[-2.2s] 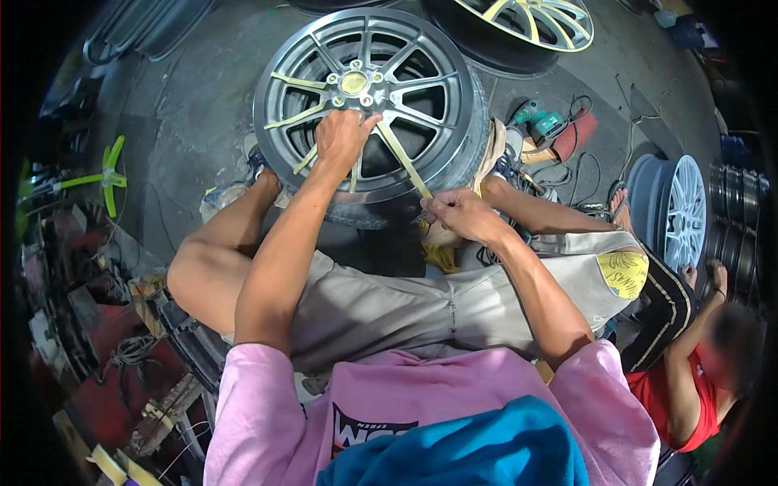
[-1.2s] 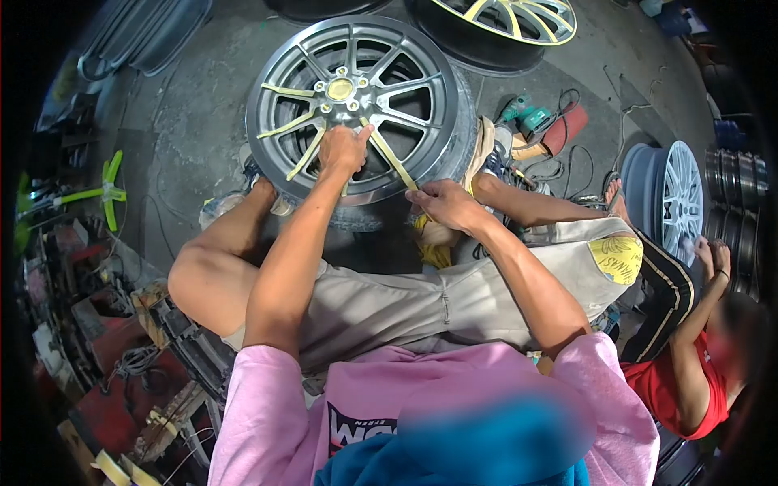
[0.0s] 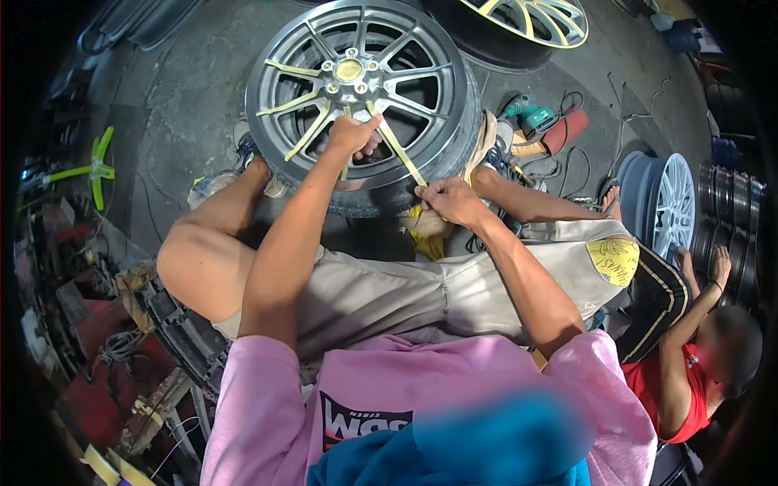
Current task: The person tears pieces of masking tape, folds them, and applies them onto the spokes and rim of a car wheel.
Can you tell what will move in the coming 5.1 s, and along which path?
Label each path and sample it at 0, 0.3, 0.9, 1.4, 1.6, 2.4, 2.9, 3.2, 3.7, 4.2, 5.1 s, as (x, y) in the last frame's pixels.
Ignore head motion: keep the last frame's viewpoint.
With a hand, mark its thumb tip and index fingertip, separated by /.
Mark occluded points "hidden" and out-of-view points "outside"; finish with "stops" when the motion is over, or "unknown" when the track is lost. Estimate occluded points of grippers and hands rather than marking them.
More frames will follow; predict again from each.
left hand: (388, 114)/(374, 139) (380, 108)/(374, 132) (378, 111)/(369, 133) (378, 110)/(368, 132) (377, 106)/(367, 130) (382, 112)/(370, 143) (390, 122)/(370, 152) (398, 131)/(373, 157) (393, 127)/(372, 150) (398, 135)/(371, 156) (396, 128)/(371, 149)

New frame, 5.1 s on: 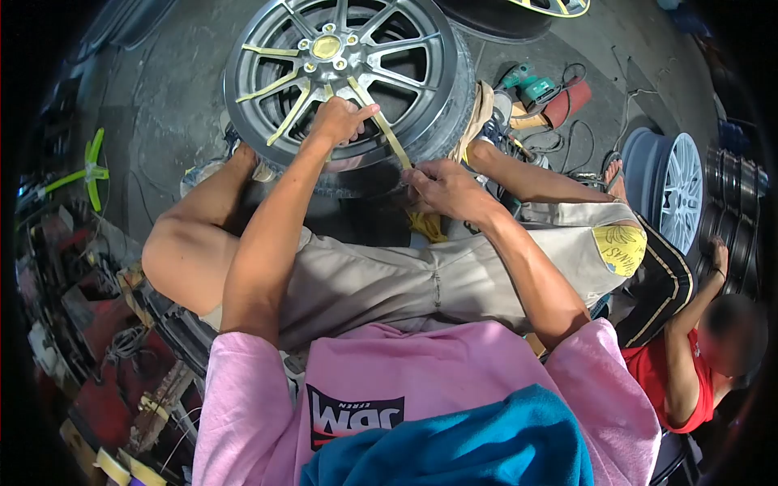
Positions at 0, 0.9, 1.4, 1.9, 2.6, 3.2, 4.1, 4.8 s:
strip of yellow masking tape: (381, 122) (379, 122) (382, 123) (381, 123) (378, 123) (380, 125) (367, 112) (323, 134)
roll of yellow masking tape: hidden hidden hidden (430, 195) hidden hidden (469, 158) (464, 46)
left hand: (382, 104)/(357, 127) (387, 119)/(360, 137) (386, 120)/(366, 132) (388, 120)/(361, 136) (392, 122)/(364, 136) (395, 135)/(364, 141) (397, 145)/(364, 138) (238, 69)/(231, 94)
right hand: (405, 170)/(414, 191) (406, 167)/(416, 190) (407, 168)/(416, 188) (409, 165)/(413, 183) (427, 179)/(435, 190) (428, 186)/(435, 194) (485, 136)/(498, 139) (457, 29)/(453, 38)

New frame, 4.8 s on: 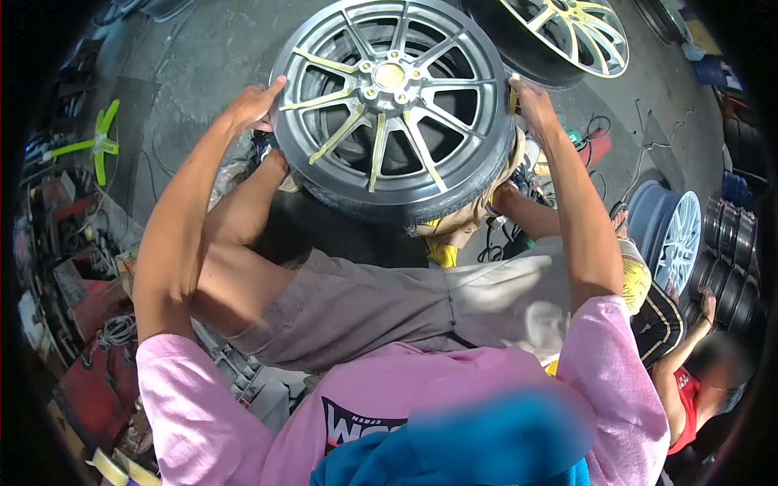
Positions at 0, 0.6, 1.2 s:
roll of yellow masking tape: (513, 95) (519, 157) (531, 126)
left hand: (290, 74)/(273, 97) (305, 13)/(283, 23) (325, 11)/(309, 15)
right hand: (510, 78)/(503, 84) (520, 115)/(514, 130) (525, 134)/(527, 146)

